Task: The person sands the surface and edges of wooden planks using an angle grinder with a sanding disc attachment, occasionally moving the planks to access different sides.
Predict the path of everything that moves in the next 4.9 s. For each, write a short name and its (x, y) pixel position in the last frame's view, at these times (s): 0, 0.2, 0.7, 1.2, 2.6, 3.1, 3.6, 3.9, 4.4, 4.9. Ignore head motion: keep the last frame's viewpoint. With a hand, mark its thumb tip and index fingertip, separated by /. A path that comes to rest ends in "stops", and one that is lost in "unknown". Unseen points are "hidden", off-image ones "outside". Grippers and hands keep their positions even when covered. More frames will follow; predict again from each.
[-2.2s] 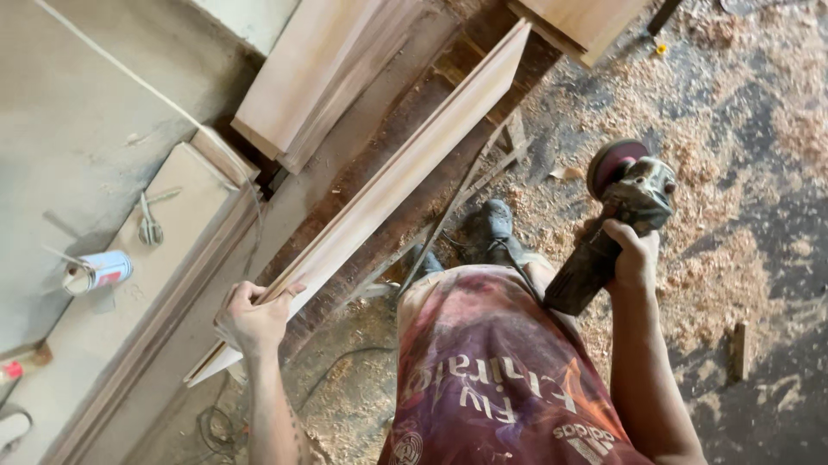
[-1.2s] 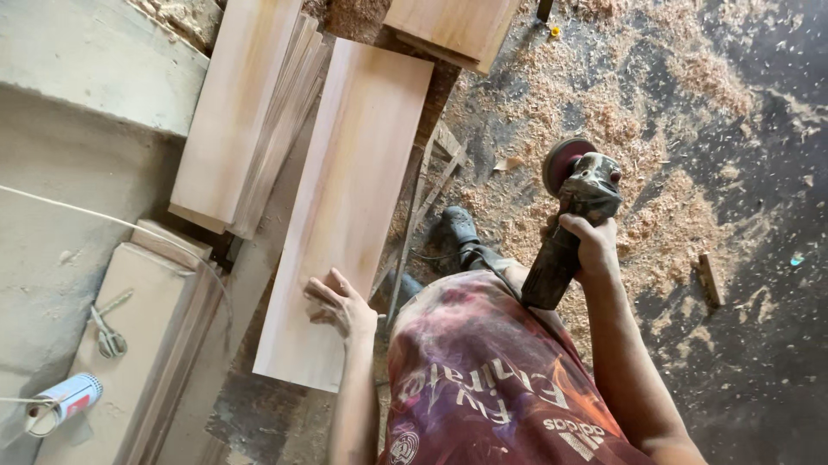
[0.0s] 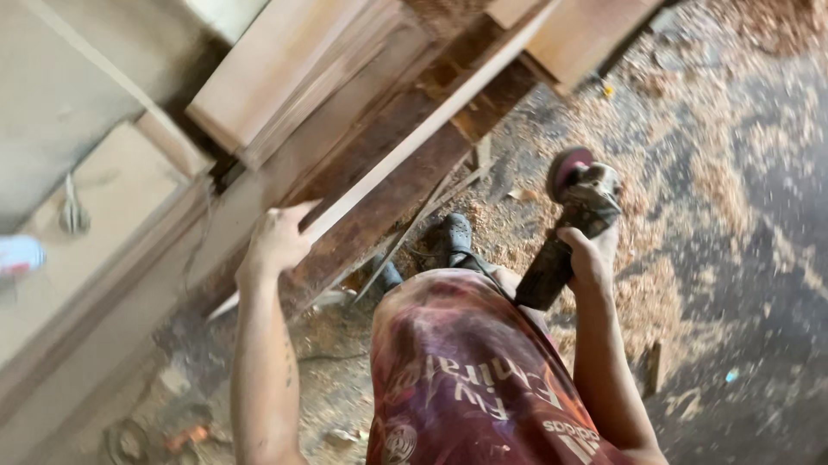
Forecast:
angle grinder with sanding disc: (572, 229) (555, 201) (300, 248) (198, 301) (542, 68) outside (537, 42) (428, 106) (303, 200) (201, 283)
pale wooden plank with yellow streak: (388, 165) (375, 145) (341, 149) (319, 172) (365, 147) (400, 141) (379, 135) (365, 124) (338, 117) (318, 146)
left hand: (308, 226)/(321, 195) (259, 255)/(250, 242) (257, 246)/(242, 245) (256, 234)/(248, 239) (232, 271)/(228, 263) (214, 279)/(223, 272) (220, 273)/(222, 267) (224, 264)/(225, 262) (249, 239)/(229, 240) (257, 228)/(244, 231)
right hand: (563, 231)/(581, 208) (538, 212)/(590, 173) (311, 267)/(274, 191) (214, 319)/(159, 259) (527, 90)/outside (643, 8)/outside (524, 67)/outside (423, 129)/(422, 22) (307, 219)/(276, 139) (217, 302)/(168, 236)

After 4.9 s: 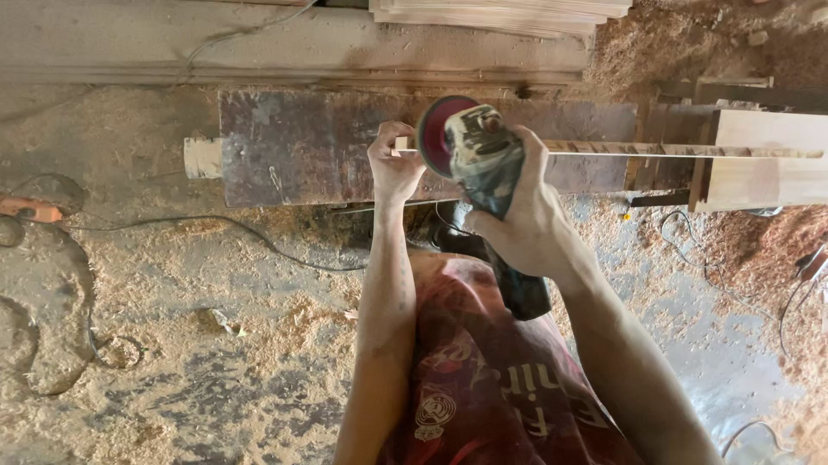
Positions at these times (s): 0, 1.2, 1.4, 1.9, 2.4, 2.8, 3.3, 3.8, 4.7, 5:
angle grinder with sanding disc: (492, 187) (712, 209) (755, 225) (806, 257) (721, 296) (702, 321) (643, 382) (647, 415) (630, 381) (637, 409)
pale wooden plank with yellow streak: (608, 149) (576, 149) (561, 158) (556, 157) (621, 154) (597, 160) (513, 91) (555, 24) outside outside
left hand: (438, 143)/(424, 135) (402, 154)/(401, 143) (391, 150)/(388, 139) (407, 158)/(388, 137) (618, 175)/(605, 131) (628, 143)/(615, 116) (554, 36)/(502, 46) outside (640, 141)/(627, 144) (648, 192)/(632, 190)
right hand: (479, 212)/(521, 127) (689, 218)/(754, 165) (738, 228)/(807, 188) (806, 246)/outside (735, 294)/(746, 297) (716, 314)/(719, 315) (656, 379)/(650, 375) (642, 382)/(628, 379) (650, 381)/(634, 374) (656, 411)/(644, 397)

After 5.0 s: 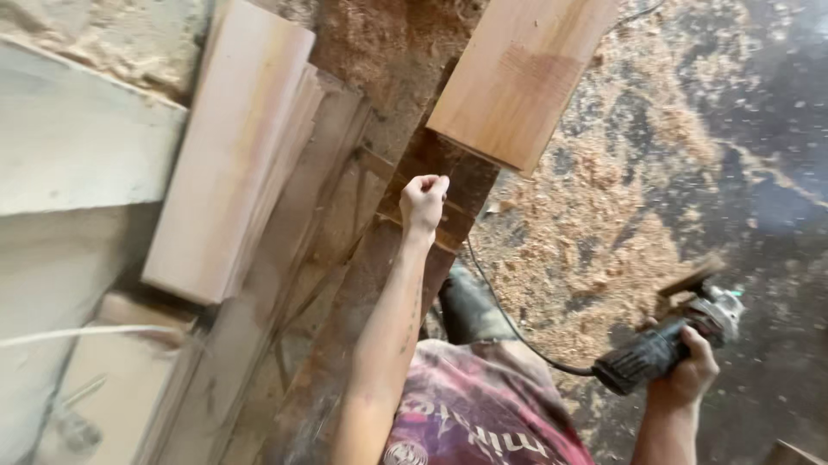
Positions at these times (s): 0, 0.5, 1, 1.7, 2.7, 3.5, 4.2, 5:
angle grinder with sanding disc: (673, 336) (693, 361) (671, 357) (608, 330) (600, 361) (529, 281) (350, 366) (351, 406)
pinkish wooden plank with reddish patch: (530, 58) (560, 51) (530, 73) (377, 254) (332, 337) (332, 323) (293, 409) (293, 409)
left hand: (449, 173)/(446, 176) (452, 128)/(419, 147) (398, 179)/(388, 185) (272, 399)/(261, 400) (329, 321)/(291, 325) (361, 338)/(362, 313) (429, 401)/(404, 372) (401, 413)/(356, 409)
right hand: (689, 328)/(684, 304) (712, 356)/(705, 337) (690, 352)/(678, 335) (624, 321)/(611, 298) (609, 357)/(604, 327) (538, 283)/(515, 261) (343, 402)/(337, 361) (350, 419)/(357, 387)

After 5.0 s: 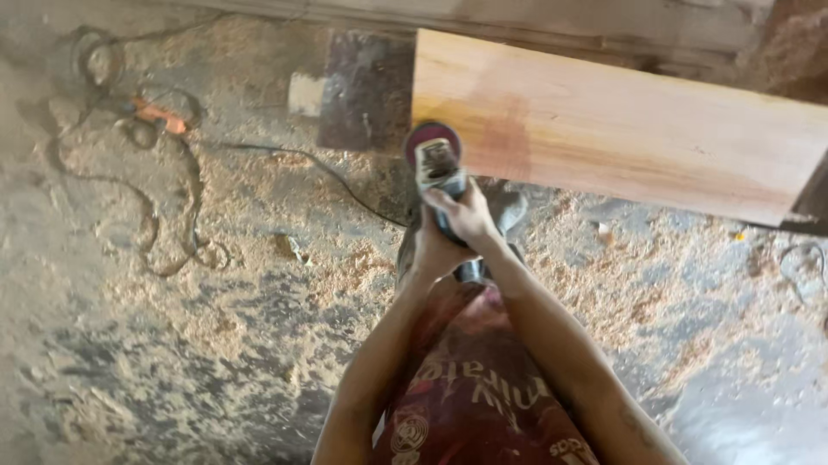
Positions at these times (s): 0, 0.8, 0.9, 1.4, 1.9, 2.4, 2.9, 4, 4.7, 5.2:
angle grinder with sanding disc: (442, 187) (736, 319) (726, 341) (651, 424) (646, 411) (624, 375) (635, 342) (600, 235) (499, 224) (603, 262)
pinkish wooden plank with reddish patch: (615, 129) (630, 146) (614, 137) (620, 185) (666, 176) (680, 174) stops
left hand: (489, 248)/(446, 195) (546, 162)/(603, 116) (549, 199)/(629, 168) (595, 262)/(653, 214) (668, 245)/(719, 190) (563, 132)/(556, 60) (541, 142)/(521, 93) (612, 301)/(578, 244) (538, 292)/(515, 246) (605, 318)/(592, 265)
right hand: (436, 194)/(448, 181) (769, 342)/(721, 311) (772, 369)/(729, 329) (687, 443)/(653, 403) (681, 426)/(643, 387) (656, 383)/(621, 353) (668, 345)/(631, 319) (598, 231)/(592, 220) (497, 239)/(512, 227) (603, 259)/(603, 247)

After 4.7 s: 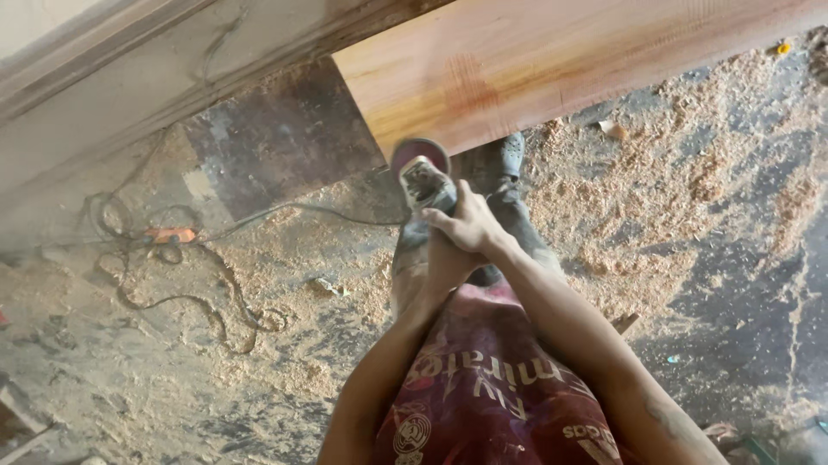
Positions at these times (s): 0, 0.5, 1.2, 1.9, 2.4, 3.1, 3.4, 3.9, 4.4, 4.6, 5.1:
angle grinder with sanding disc: (430, 196) (553, 185) (550, 191) (534, 168) (409, 188) (531, 158) (435, 172) (533, 162) (414, 172) (415, 182) (549, 172)
left hand: (491, 246)/(462, 206) (578, 241)/(551, 190) (590, 259)/(566, 206) (557, 232)/(536, 182) (484, 241)/(456, 200) (544, 229)/(520, 165) (491, 241)/(462, 186) (554, 236)/(526, 167) (469, 240)/(441, 190) (493, 240)/(454, 192) (575, 249)/(542, 176)
right hand: (427, 214)/(451, 189) (543, 186)/(549, 169) (541, 205)/(558, 184) (525, 175)/(536, 161) (406, 205)/(432, 176) (522, 158)/(518, 153) (428, 188)/(455, 168) (520, 163)/(528, 150) (402, 189)/(433, 166) (407, 200)/(440, 174) (538, 174)/(545, 161)

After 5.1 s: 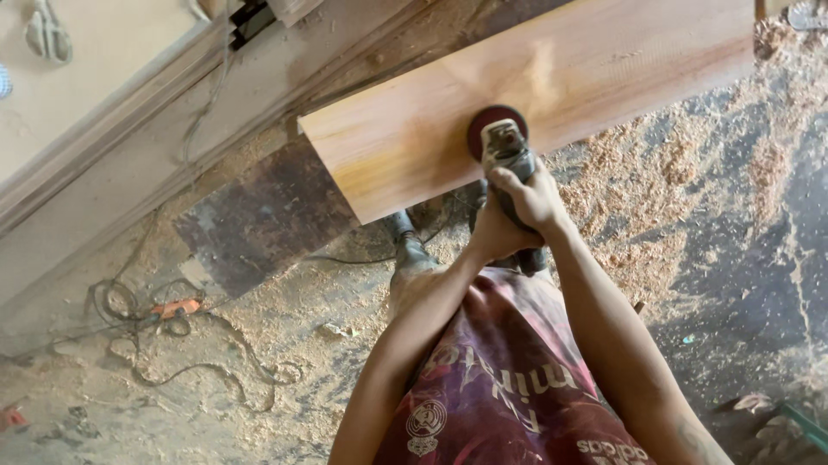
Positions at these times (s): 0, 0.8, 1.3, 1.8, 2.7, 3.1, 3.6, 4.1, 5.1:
angle grinder with sanding disc: (510, 171) (382, 191) (480, 164) (571, 148) (520, 176) (619, 168) (677, 209) (668, 158) (605, 162)
pinkish wooden plank with reddish patch: (530, 97) (530, 97) (530, 97) (530, 97) (530, 97) (530, 97) (520, 73) (455, 85) (439, 35)
left hand: (545, 239)/(505, 175) (452, 237)/(411, 193) (522, 227)/(478, 166) (576, 221)/(547, 144) (554, 236)/(523, 181) (538, 212)/(533, 155) (477, 153)/(476, 98) (448, 152)/(398, 118) (334, 143)/(285, 171)
right hand: (499, 174)/(505, 161) (374, 203)/(401, 178) (468, 167)/(474, 153) (568, 135)/(560, 130) (510, 181)/(520, 163) (627, 163)/(616, 152) (712, 194)/(673, 187) (697, 143)/(658, 141) (597, 163)/(595, 142)

